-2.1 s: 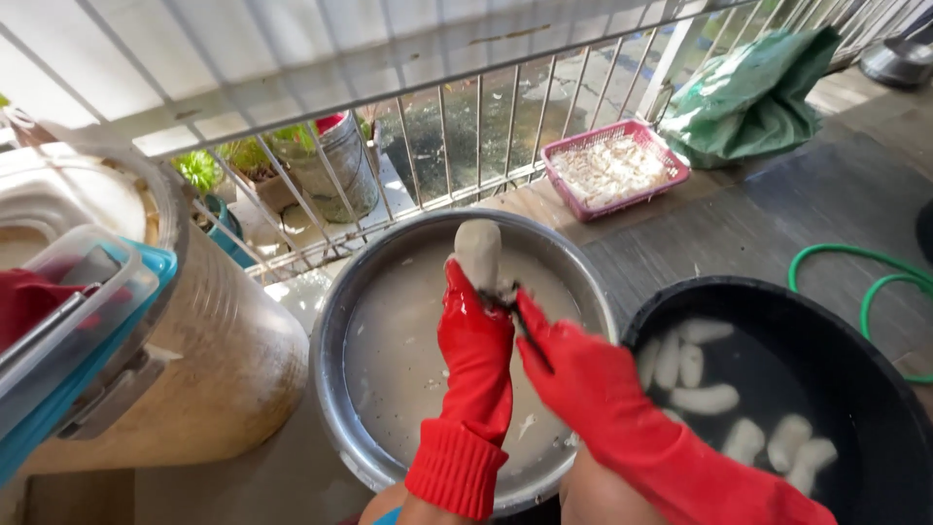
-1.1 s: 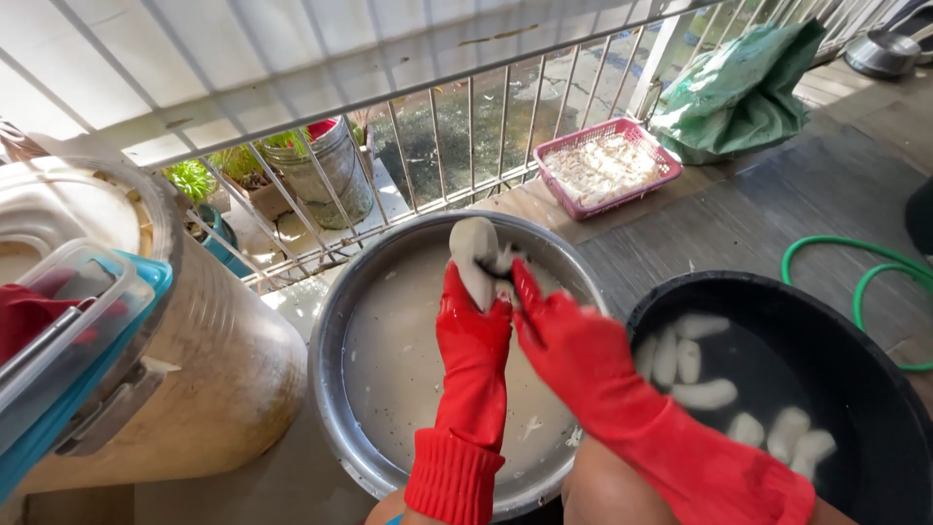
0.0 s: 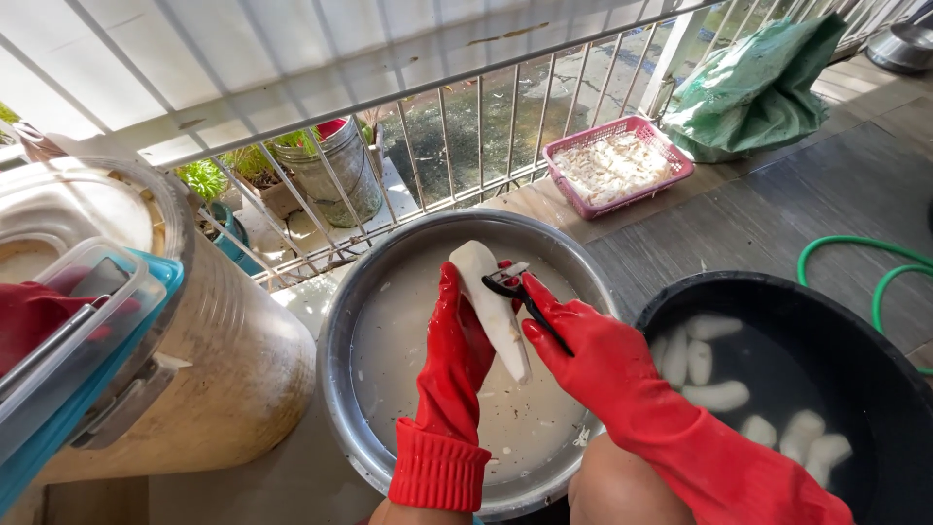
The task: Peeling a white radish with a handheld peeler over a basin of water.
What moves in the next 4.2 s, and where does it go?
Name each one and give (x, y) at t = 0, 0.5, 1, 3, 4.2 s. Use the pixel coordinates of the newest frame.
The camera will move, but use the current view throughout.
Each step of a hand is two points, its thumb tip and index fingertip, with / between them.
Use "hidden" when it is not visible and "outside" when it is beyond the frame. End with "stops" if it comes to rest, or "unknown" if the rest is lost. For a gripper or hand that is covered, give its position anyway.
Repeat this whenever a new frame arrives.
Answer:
black handheld peeler: (522, 296) (520, 309) (527, 281) (526, 300) (517, 318)
left hand: (452, 258)/(467, 261) (464, 270)/(467, 244) (467, 256)/(471, 238) (460, 267)/(494, 268) (459, 263)/(466, 238)
right hand: (525, 327)/(532, 307) (535, 341)/(526, 290) (525, 326)/(544, 324) (543, 336)/(529, 281) (528, 347)/(524, 291)

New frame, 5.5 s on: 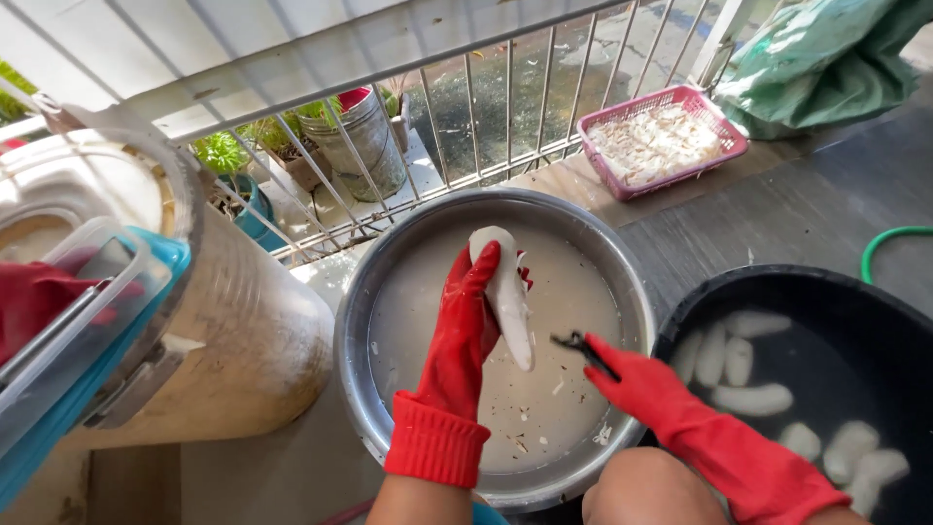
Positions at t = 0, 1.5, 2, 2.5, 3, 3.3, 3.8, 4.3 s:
black handheld peeler: (583, 349) (568, 393) (567, 390) (567, 393) (570, 377) (562, 294) (570, 277) (565, 331)
long tapered white radish: (506, 295) (486, 396) (486, 414) (472, 435) (486, 362) (513, 291) (542, 272) (542, 258)
left hand: (491, 247)/(489, 236) (510, 420)/(490, 417) (489, 397)/(498, 407) (495, 415)/(474, 411) (507, 396)/(486, 366) (533, 353)/(500, 287) (572, 342)/(525, 262) (569, 316)/(523, 249)
right hand: (589, 371)/(586, 333) (577, 417)/(574, 383) (576, 415)/(574, 380) (575, 417)/(573, 386) (572, 395)/(573, 375) (563, 315)/(566, 291) (566, 314)/(571, 277) (571, 352)/(571, 310)

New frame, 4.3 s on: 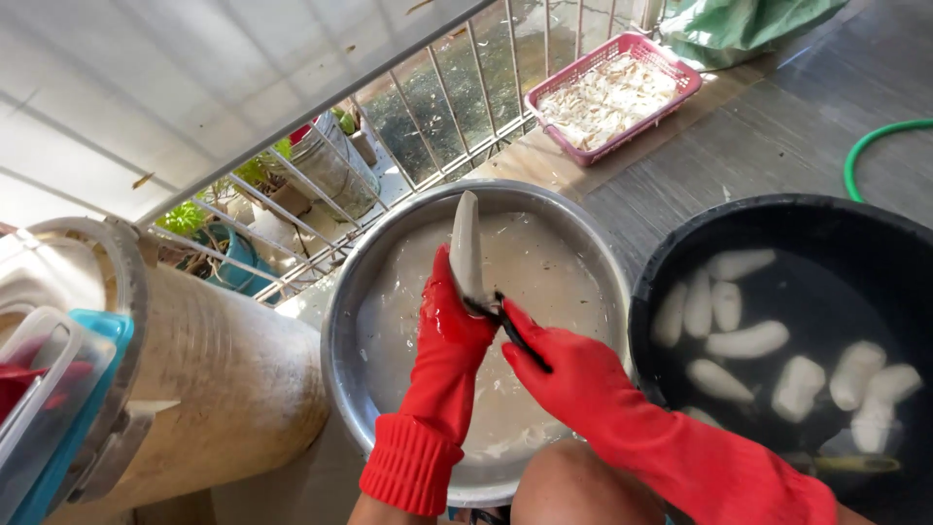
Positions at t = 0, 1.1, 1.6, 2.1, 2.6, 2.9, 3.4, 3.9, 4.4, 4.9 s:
black handheld peeler: (503, 319) (544, 374) (547, 380) (530, 393) (542, 376) (625, 328) (740, 291) (729, 295) (574, 251) (514, 260)
long tapered white radish: (466, 252) (469, 331) (495, 459) (649, 339) (703, 332) (703, 332) (703, 332) hidden hidden hidden
short stubby white radish: (726, 306) (726, 306) (726, 306) (726, 306) (726, 306) (726, 306) (709, 316) (690, 326) (534, 297) (467, 292)
left hand: (505, 303)/(450, 247) (472, 349)/(462, 325) (499, 422)/(478, 421) (660, 344)/(635, 329) (474, 353)/(463, 341) (410, 384)/(399, 380) (394, 405)/(381, 403) (451, 341)/(444, 335) (528, 253)/(553, 267) (487, 302)/(463, 252)
right hand: (511, 339)/(507, 297) (556, 399)/(550, 367) (558, 399)/(552, 371) (624, 446)/(591, 431) (555, 396)/(549, 366) (628, 351)/(625, 321) (731, 300)/(739, 295) (699, 306)/(689, 296) (550, 270)/(545, 262) (518, 283)/(517, 250)

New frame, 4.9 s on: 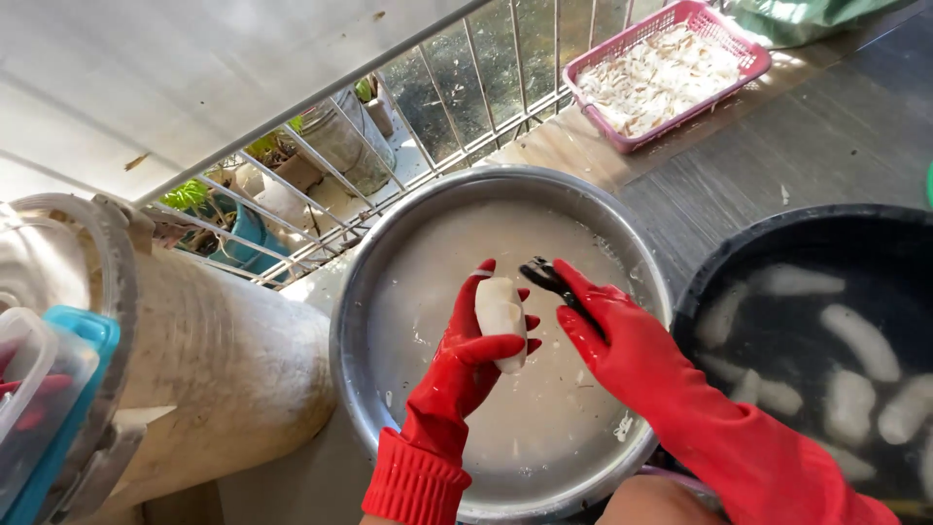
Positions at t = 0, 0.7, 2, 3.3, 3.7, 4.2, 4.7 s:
black handheld peeler: (555, 284) (522, 317) (530, 282) (523, 291) (539, 280) (514, 315) (526, 358)
short stubby white radish: (500, 321) (485, 299) (509, 298) (502, 308) (499, 297) (476, 288) (451, 283)
left hand: (523, 337)/(493, 266) (517, 330)/(474, 246) (558, 336)/(493, 241) (472, 280)/(485, 249) (472, 271)/(473, 243) (447, 263)/(437, 242) (425, 269)/(419, 248)
right hand: (559, 313)/(558, 270) (540, 347)/(530, 283) (544, 319)/(548, 278) (534, 322)/(536, 302) (544, 326)/(546, 281) (529, 347)/(534, 323) (543, 378)/(527, 329)

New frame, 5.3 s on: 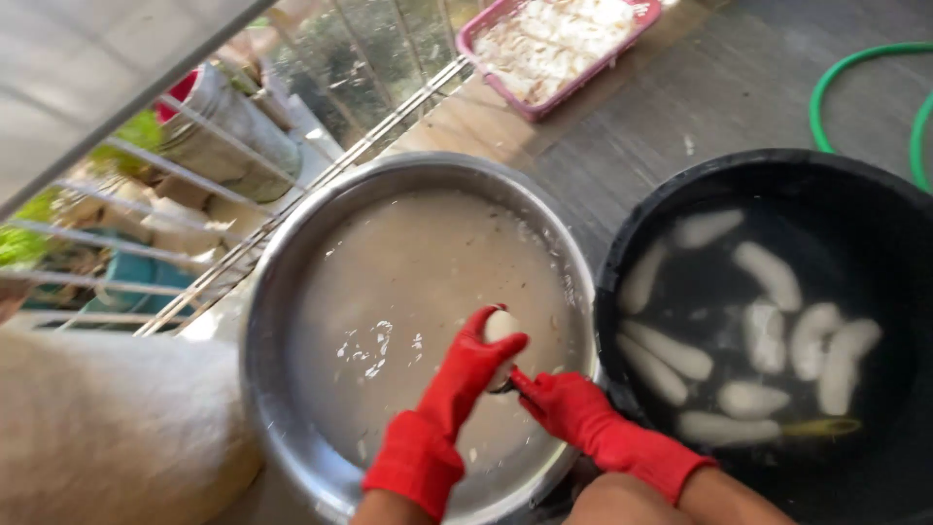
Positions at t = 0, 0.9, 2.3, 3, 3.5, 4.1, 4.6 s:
black handheld peeler: (509, 384) (517, 380) (424, 274) (403, 380) (409, 315) (431, 277) (420, 338)
short stubby white radish: (501, 335) (727, 312) stops
medium white radish with brown spots: hidden hidden (354, 334) (344, 327) (380, 336) (396, 340) (385, 327)
left hand: (527, 339)/(513, 310) (380, 352)/(347, 334) (408, 385)/(384, 349) (394, 371)/(359, 342) (413, 384)/(379, 346) (447, 395)/(406, 355) (445, 370)/(422, 338)
right hand: (522, 400)/(521, 383) (533, 396)/(518, 364) (441, 314)/(439, 268) (411, 415)/(407, 350) (424, 362)/(428, 294) (439, 345)/(451, 270) (440, 390)/(442, 318)

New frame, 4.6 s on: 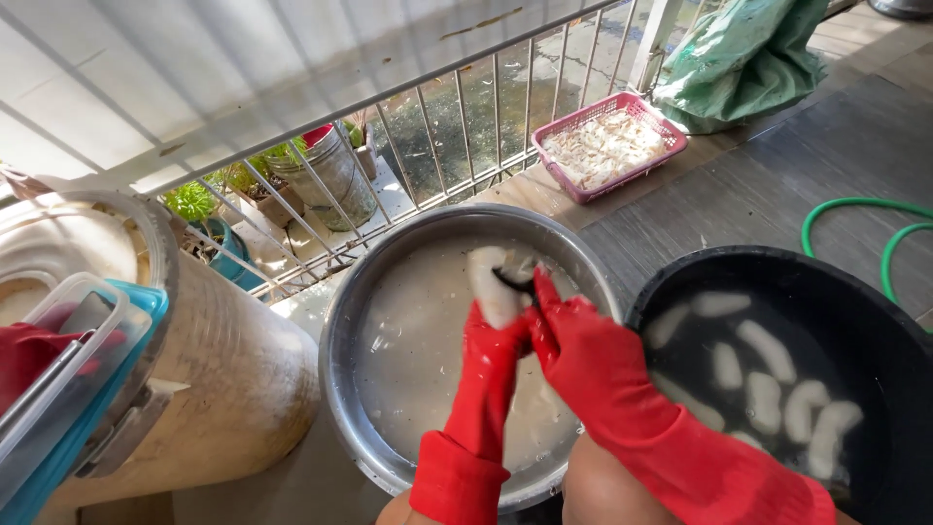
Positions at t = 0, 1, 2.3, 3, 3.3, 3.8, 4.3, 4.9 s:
black handheld peeler: (525, 286) (508, 314) (513, 279) (539, 247) (539, 248) (526, 292) (521, 308) (522, 269)
medium white radish with brown spots: (493, 286) (480, 271) (483, 272) (513, 279) (518, 292) (491, 281) (488, 280) (486, 275)
left hand: (530, 319)/(512, 302) (505, 299)/(483, 287) (508, 296)/(474, 273) (525, 295)/(510, 267) (503, 294)/(510, 278) (479, 284)/(487, 259) (474, 284)/(480, 257) (475, 271)/(465, 250)
right hand: (533, 320)/(540, 278) (516, 346)/(517, 300) (515, 318)/(522, 272) (523, 270)/(538, 241) (535, 276)/(544, 230) (540, 322)/(537, 285) (533, 336)/(531, 280) (520, 308)/(527, 259)

